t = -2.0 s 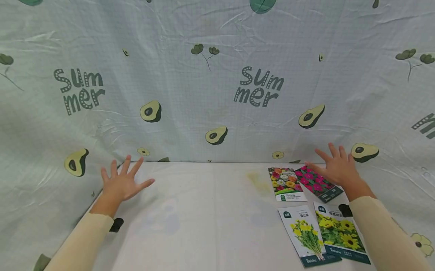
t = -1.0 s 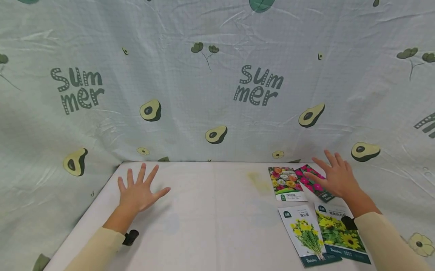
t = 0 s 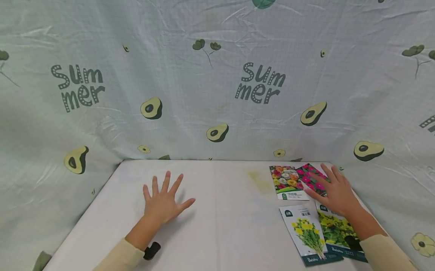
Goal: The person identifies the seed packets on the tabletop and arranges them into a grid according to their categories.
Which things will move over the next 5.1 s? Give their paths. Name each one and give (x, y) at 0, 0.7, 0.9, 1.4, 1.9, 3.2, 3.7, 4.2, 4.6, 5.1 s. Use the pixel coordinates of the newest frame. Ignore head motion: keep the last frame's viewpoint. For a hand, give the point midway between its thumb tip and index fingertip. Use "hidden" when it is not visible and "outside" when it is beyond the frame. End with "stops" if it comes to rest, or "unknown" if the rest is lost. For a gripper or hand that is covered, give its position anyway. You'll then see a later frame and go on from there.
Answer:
left hand: (185, 186) (206, 199) (212, 202) (229, 207) (246, 215) (283, 222) (291, 223) (298, 224) (306, 226) (309, 227)
right hand: (306, 184) (310, 195) (311, 198) (315, 203) (318, 208) (321, 215) (320, 217) stops

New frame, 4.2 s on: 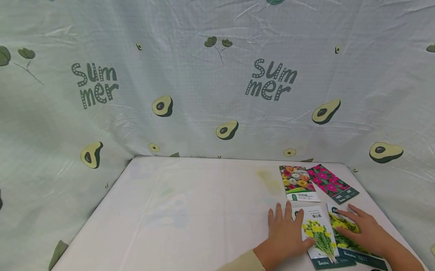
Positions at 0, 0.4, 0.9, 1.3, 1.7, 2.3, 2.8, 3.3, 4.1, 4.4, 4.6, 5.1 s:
white seed packet with yellow dandelion bouquet: (319, 236) (319, 236) (319, 236) (319, 235) (319, 235) (318, 234) (315, 233) (311, 232) (309, 233) (307, 232) (305, 233) (301, 233)
left hand: (308, 225) (316, 228) (319, 229) (324, 233) (326, 237) (328, 238) (326, 238) (323, 237) (325, 241) (322, 241) (320, 242) (315, 240)

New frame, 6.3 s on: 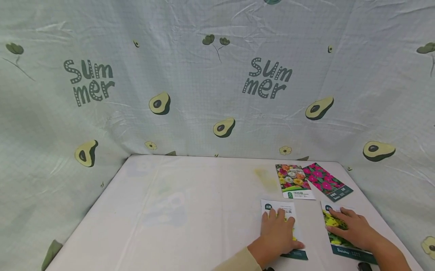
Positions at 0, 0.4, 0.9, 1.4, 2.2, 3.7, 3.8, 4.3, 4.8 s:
white seed packet with yellow dandelion bouquet: (282, 228) (276, 227) (268, 226) (264, 225) (258, 225) (249, 225) (249, 225) (245, 225) (242, 225)
left hand: (297, 235) (292, 234) (283, 232) (279, 231) (272, 230) (263, 230) (262, 230) (260, 230) (256, 230)

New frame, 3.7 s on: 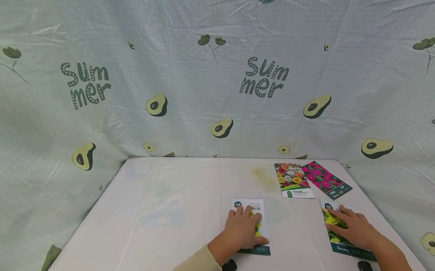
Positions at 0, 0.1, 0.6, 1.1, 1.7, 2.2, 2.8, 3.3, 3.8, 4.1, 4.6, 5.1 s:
white seed packet with yellow dandelion bouquet: (249, 225) (248, 225) (245, 226) (241, 225) (236, 226) (230, 225) (223, 227) (218, 227) (215, 227) (212, 226) (208, 226) (207, 226)
left hand: (262, 230) (262, 230) (259, 230) (255, 230) (251, 231) (245, 230) (237, 231) (233, 230) (229, 230) (227, 230) (222, 230) unknown

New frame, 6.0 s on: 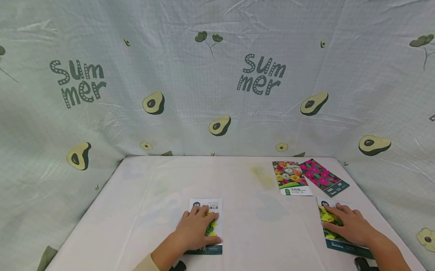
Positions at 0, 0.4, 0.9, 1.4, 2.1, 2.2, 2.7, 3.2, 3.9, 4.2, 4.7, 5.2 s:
seed packet with yellow daisies and green leaves: (343, 227) (340, 228) (338, 228) (333, 229) (327, 229) (327, 229) (319, 229) (310, 229) (298, 228) (292, 228) (284, 228) (279, 228)
right hand: (320, 217) (318, 218) (316, 220) (311, 221) (305, 222) (304, 222) (296, 223) (289, 223) (276, 225) (271, 226) (263, 225) (259, 226)

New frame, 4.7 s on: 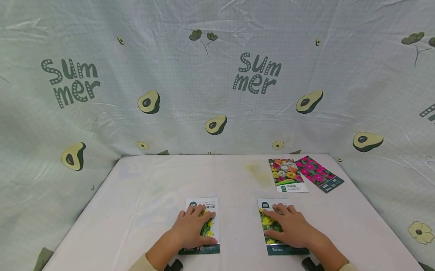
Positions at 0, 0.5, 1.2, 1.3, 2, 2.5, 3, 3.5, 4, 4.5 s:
seed packet with yellow daisies and green leaves: (281, 225) (275, 225) (271, 225) (270, 225) (263, 224) (260, 224) (258, 224) (254, 223) (253, 224) (250, 223)
right hand: (260, 223) (256, 223) (252, 223) (250, 223) (243, 223) (240, 223) (239, 223) (236, 223) (234, 223) (232, 222)

